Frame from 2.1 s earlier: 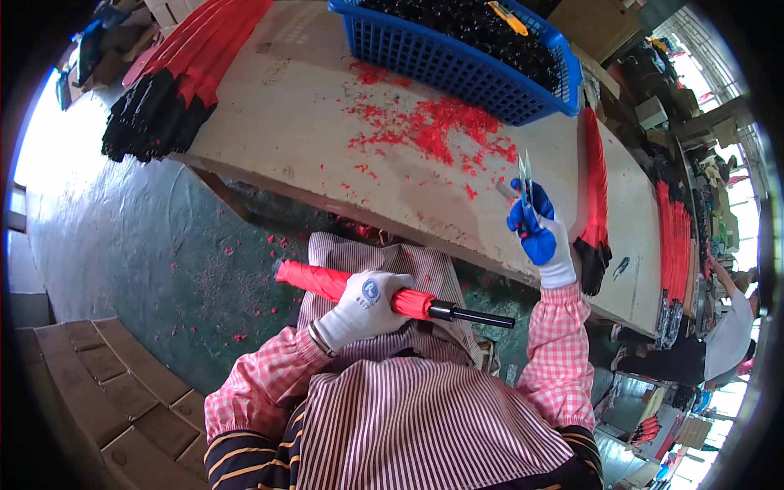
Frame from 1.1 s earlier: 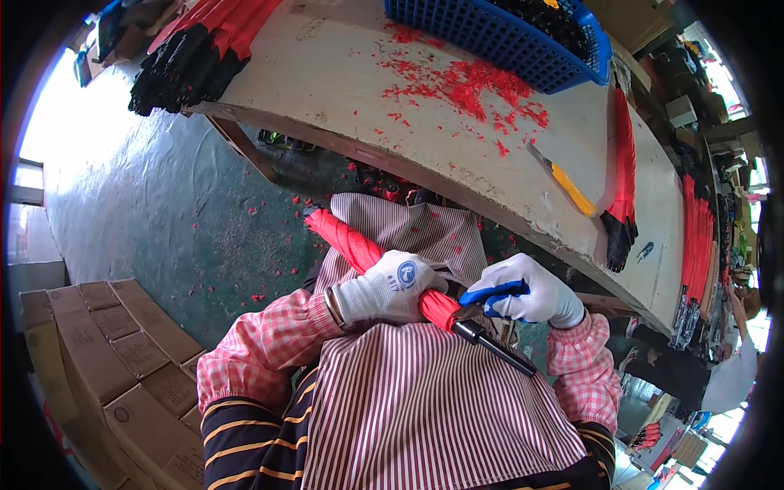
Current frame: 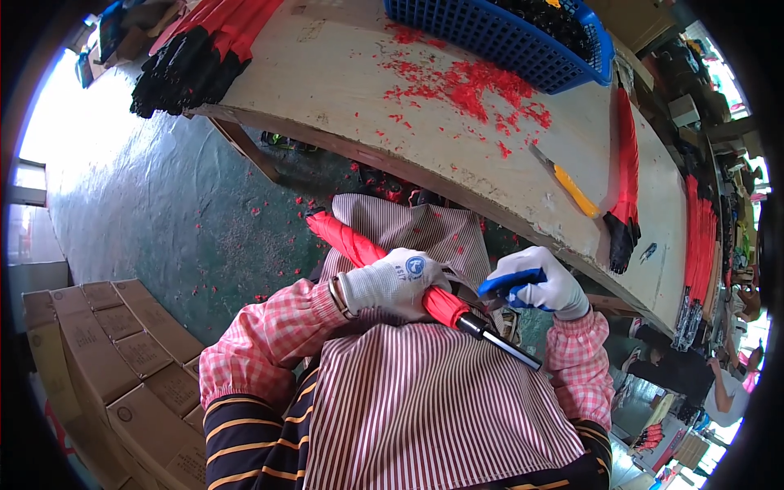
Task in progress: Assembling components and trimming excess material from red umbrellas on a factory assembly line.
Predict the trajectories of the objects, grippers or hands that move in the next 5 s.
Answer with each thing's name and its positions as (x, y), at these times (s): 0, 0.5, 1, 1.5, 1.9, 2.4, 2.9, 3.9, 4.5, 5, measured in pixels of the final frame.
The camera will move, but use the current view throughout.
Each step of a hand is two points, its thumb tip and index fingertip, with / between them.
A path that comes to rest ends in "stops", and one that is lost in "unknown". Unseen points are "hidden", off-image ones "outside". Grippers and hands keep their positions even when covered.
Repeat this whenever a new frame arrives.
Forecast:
red folded umbrella: (390, 272) (392, 272) (397, 270) (379, 241) (343, 200) (397, 163) (427, 197) outside outside (423, 293)
blue thread snips: (490, 298) (484, 300) (485, 305) (488, 173) (491, 141) stops
black plastic tip cap: hidden hidden hidden hidden hidden hidden (545, 79) outside (502, 464) (499, 228)
left hand: (429, 328)/(443, 307) (427, 327)/(441, 307) (433, 335)/(447, 316) (418, 273)/(410, 249) (350, 154)/(376, 199) (412, 129)/(450, 162) (450, 184)/(484, 234) outside outside (463, 284)/(456, 259)
right hand: (506, 312)/(483, 299) (498, 314)/(476, 304) (500, 320)/(483, 307) (506, 189)/(507, 174) (567, 56)/(577, 42) (561, 29)/(565, 25) (554, 93)/(541, 74) outside outside/(446, 444) (477, 259)/(467, 229)

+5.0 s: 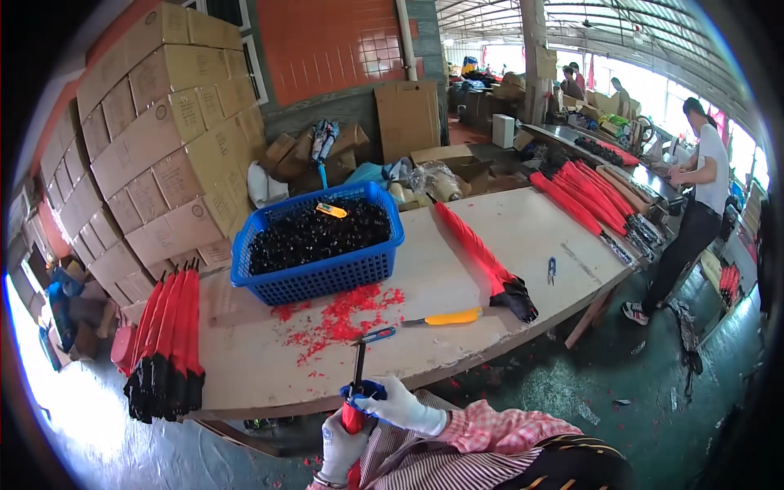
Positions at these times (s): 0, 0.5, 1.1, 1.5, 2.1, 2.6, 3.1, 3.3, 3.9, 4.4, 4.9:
red folded umbrella: (353, 441) (350, 456) (371, 475) (360, 438) (402, 432) (406, 420) (386, 410) (387, 416) (397, 408) (406, 272) (490, 230)
black plastic tip cap: (355, 392) (358, 374) (416, 413) (382, 361) (429, 355) (447, 348) (414, 340) (422, 349) (426, 342) (382, 131) (453, 188)
left hand: (374, 426)/(363, 418) (361, 458)/(361, 433) outside/(384, 481) (381, 469)/(366, 462) (410, 469)/(389, 462) (407, 465)/(395, 448) (404, 443)/(381, 436) (404, 448)/(387, 438) (410, 444)/(387, 435) (413, 280)/(420, 278) (457, 331)/(449, 307)
right hand: (354, 411)/(345, 403) (353, 395)/(344, 388) (399, 421)/(368, 418) (379, 373)/(367, 365) (436, 379)/(420, 364) (452, 356)/(424, 339) (419, 359)/(409, 327) (423, 361)/(407, 329) (428, 349)/(418, 327) (429, 377)/(426, 333) (499, 254)/(505, 240)

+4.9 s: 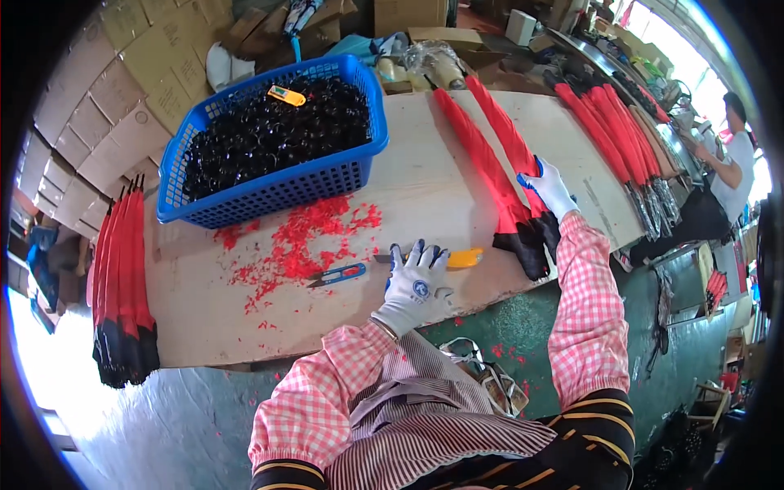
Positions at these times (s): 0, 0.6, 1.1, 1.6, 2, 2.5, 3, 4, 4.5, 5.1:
red folded umbrella: (517, 149) (491, 179) stops
red folded umbrella: hidden hidden hidden hidden (122, 303) (131, 399) (293, 483) (316, 448) (309, 453) (326, 448)
blue thread snips: (568, 207) (569, 204) (415, 199) (356, 233) stops
yellow utility knife: (451, 258) (451, 258) (451, 258) (451, 258) (451, 258) (451, 258) (451, 258) (420, 315) (420, 394) (393, 349)
left hand: (450, 300)/(442, 263) (435, 296)/(428, 269) (404, 308)/(405, 288) (149, 357)/(128, 351) (147, 345)/(129, 343) (190, 481)/(197, 465) outside/(260, 447) (315, 420)/(339, 408) (305, 421)/(328, 408) (333, 431)/(343, 409)
right hand: (522, 185)/(531, 165) (564, 211)/(570, 208) (427, 186)/(420, 195) (420, 240)/(416, 229) (402, 314)/(399, 302) (251, 454)/(234, 428) outside (352, 344)/(354, 333) (356, 424)/(353, 423) (353, 388)/(345, 370)

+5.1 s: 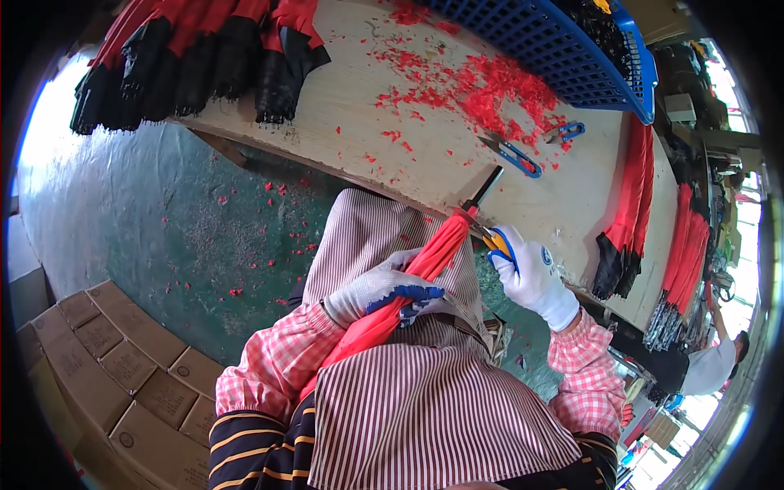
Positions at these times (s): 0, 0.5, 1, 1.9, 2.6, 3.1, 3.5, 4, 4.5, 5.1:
red folded umbrella: (386, 312) (397, 312) (398, 311) (386, 316) (386, 316) (394, 319) (384, 305) (398, 331) (401, 316) (418, 340)
yellow utility knife: (495, 241) (493, 241) (493, 239) (494, 239) (492, 244) (498, 248) (518, 237) (588, 217) stops
left hand: (428, 300)/(431, 273) (444, 303)/(431, 269) (448, 300)/(439, 269) (432, 270)/(433, 280) (444, 292)/(437, 281) (430, 284)/(432, 283) (424, 303)/(413, 272) (468, 344)/(439, 292) (435, 322)/(438, 295) (467, 360)/(457, 315)
right hand: (494, 264)/(497, 239) (495, 264)/(505, 247) (497, 266)/(508, 251) (496, 268)/(506, 250) (495, 269)/(506, 252) (500, 280)/(509, 258) (523, 266)/(534, 246) (547, 267)/(594, 221) (525, 339)/(525, 298) (539, 242)/(553, 220)

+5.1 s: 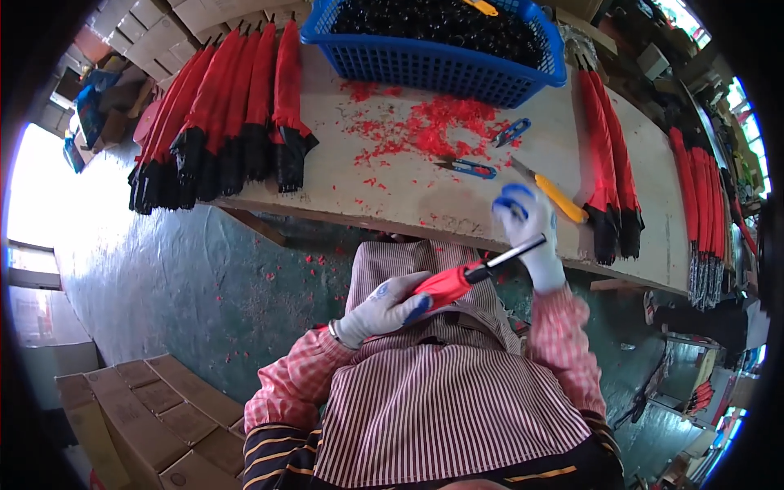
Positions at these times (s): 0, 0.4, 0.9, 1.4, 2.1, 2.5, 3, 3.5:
red folded umbrella: (398, 309) (394, 305) (402, 328) (406, 329) (410, 325) (415, 323) (424, 314) (371, 317)
blue thread snips: (469, 168) (478, 179) (498, 335) (487, 344) (489, 338) (529, 290) (523, 290) (457, 176)
left hand: (435, 315)/(432, 291) (429, 336)/(430, 307) (439, 363)/(446, 337) (443, 367)/(452, 342) (445, 374)/(457, 355) (444, 366)/(464, 337) (457, 326)/(470, 312) (407, 252)/(433, 286)
right hand: (497, 224)/(502, 202) (484, 199)/(485, 178) (513, 340)/(494, 332) (498, 357)/(485, 347) (502, 351)/(490, 342) (529, 294)/(512, 287) (531, 310)/(505, 290) (461, 199)/(466, 180)

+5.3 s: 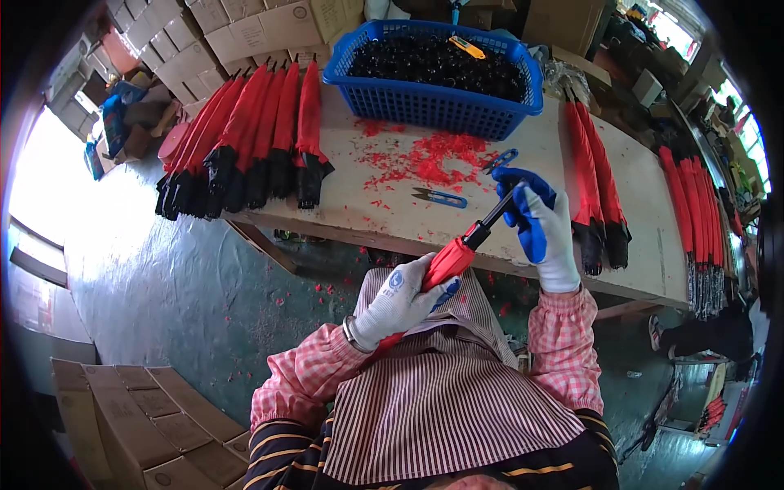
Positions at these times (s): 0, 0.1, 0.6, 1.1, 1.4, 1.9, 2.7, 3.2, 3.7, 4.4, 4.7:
red folded umbrella: (410, 300) (410, 299) (405, 300) (404, 308) (410, 308) (412, 312) (420, 302) (396, 314) (403, 313) (606, 170) (645, 194)
black plastic tip cap: (516, 189) (483, 222) (470, 236) (474, 257) (475, 256) (479, 264) (478, 245) (484, 232) (478, 243) hidden hidden
left hand: (451, 293)/(444, 264) (451, 292)/(443, 271) (454, 292)/(447, 266) (452, 308)/(445, 277) (452, 310)/(448, 279) (456, 301)/(454, 275) (457, 294)/(454, 275) (395, 336)/(412, 324) (409, 341)/(400, 317) (594, 152)/(587, 151) (459, 195)/(452, 174)
right hand: (522, 192)/(500, 184) (479, 234)/(469, 223) (460, 264)/(458, 237) (466, 290)/(470, 209) (461, 292)/(479, 219) (471, 285)/(472, 225) (473, 260)/(472, 221) (485, 245)/(480, 203) (484, 254)/(476, 213) (577, 257)/(600, 231) (647, 230)/(660, 217)

